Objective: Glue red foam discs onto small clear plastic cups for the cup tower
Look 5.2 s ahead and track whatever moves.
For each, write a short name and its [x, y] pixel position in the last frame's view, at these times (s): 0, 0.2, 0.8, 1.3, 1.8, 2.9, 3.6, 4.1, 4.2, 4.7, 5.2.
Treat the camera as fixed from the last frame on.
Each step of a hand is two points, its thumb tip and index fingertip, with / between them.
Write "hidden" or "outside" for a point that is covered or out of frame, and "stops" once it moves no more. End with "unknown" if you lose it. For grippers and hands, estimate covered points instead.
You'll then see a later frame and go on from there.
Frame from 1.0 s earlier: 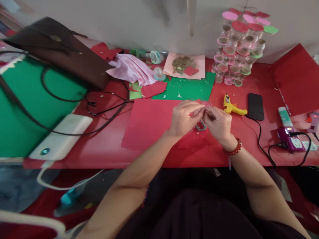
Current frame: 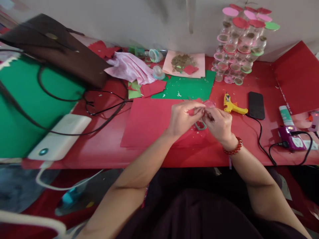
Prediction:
small clear plastic cup with red disc: [207, 108] [207, 109] [207, 107] [208, 108] [208, 107] [213, 106] [208, 107] [213, 104] [214, 103] [209, 104] [207, 106]
left hand: [201, 110]/[206, 109] [199, 111]/[206, 110] [201, 110]/[206, 109] [199, 111]/[205, 110] [205, 108]/[200, 114] [204, 105]/[198, 112] [198, 103]/[197, 110] [204, 106]/[202, 112] [204, 107]/[202, 114] [193, 104]/[194, 111] [193, 99]/[194, 102]
right hand: [205, 112]/[202, 114] [206, 114]/[203, 116] [206, 112]/[203, 115] [202, 114]/[201, 115] [208, 111]/[204, 116] [207, 110]/[204, 115] [209, 109]/[206, 111] [206, 110]/[205, 104] [208, 110]/[204, 106] [213, 107]/[208, 105] [212, 107]/[208, 106]

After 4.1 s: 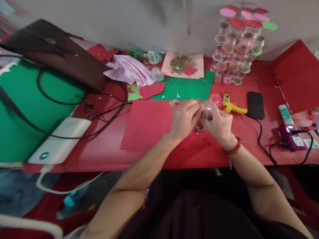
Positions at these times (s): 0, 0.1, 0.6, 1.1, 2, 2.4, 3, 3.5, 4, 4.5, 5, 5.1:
small clear plastic cup with red disc: [212, 104] [212, 103] [208, 104] [206, 107] [206, 105] [203, 106] [206, 105] [207, 103] [206, 103] [202, 106] [200, 107] [203, 106]
left hand: [202, 107]/[201, 113] [203, 108]/[201, 115] [192, 105]/[193, 112] [191, 100]/[193, 103] [190, 103]/[195, 100] [195, 106]/[196, 107] [199, 109]/[198, 104] [175, 95]/[175, 95] [188, 102]/[195, 100] [200, 103]/[201, 103] [202, 107]/[202, 107] [204, 107]/[203, 107]
right hand: [205, 110]/[204, 105] [206, 110]/[203, 107] [211, 108]/[207, 106] [210, 107]/[207, 106] [211, 103]/[209, 101] [210, 104]/[208, 104] [211, 100]/[211, 103] [213, 99]/[214, 101] [213, 100]/[212, 101] [205, 108]/[200, 104] [204, 112]/[199, 113] [205, 111]/[201, 113]

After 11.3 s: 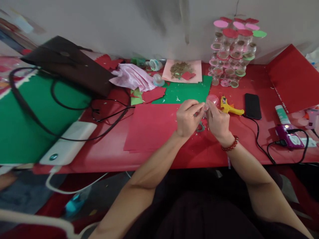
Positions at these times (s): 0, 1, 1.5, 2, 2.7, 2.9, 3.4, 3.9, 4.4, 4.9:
small clear plastic cup with red disc: [211, 102] [208, 104] [207, 103] [205, 103] [204, 103] [203, 104] [204, 104] [205, 106] [209, 104] [210, 106]
left hand: [203, 106]/[205, 105] [192, 98]/[191, 103] [191, 101]/[194, 99] [191, 95]/[192, 105] [201, 100]/[199, 101] [199, 101]/[200, 101] [204, 104]/[203, 101] [200, 110]/[202, 109] stops
right hand: [209, 109]/[206, 102] [213, 104]/[207, 100] unknown

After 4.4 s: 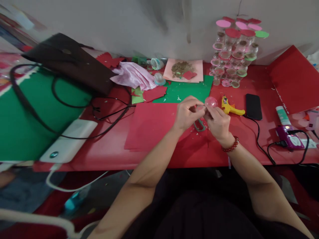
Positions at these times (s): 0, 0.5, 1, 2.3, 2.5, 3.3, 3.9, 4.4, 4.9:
small clear plastic cup with red disc: [210, 104] [211, 106] [212, 105] [210, 105] [207, 105] [202, 108] [203, 106] [203, 111] [185, 94]
left hand: [204, 108]/[204, 108] [202, 108]/[204, 110] [203, 108]/[205, 108] [202, 105]/[206, 107] [203, 102]/[206, 103] [188, 93]/[193, 100] [205, 110]/[205, 102] [203, 115]/[207, 106] [192, 99]/[185, 87]
right hand: [205, 110]/[203, 105] [206, 111]/[202, 107] [205, 111]/[203, 106] [207, 110]/[203, 105] [210, 108]/[204, 105] [207, 108]/[203, 105] [208, 103]/[207, 104] [214, 102]/[211, 104] [235, 108]/[232, 103]

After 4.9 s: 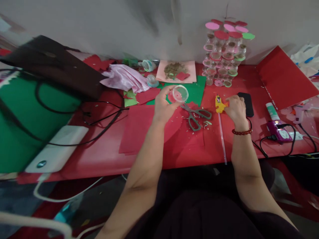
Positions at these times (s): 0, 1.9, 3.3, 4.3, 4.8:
small clear plastic cup with red disc: [179, 94] [186, 98] stops
yellow hot glue gun: [221, 106] hidden [209, 100] stops
left hand: [186, 99]/[178, 88] [190, 104]/[186, 94] [190, 105]/[185, 94] [189, 101]/[184, 93] [190, 102]/[184, 92]

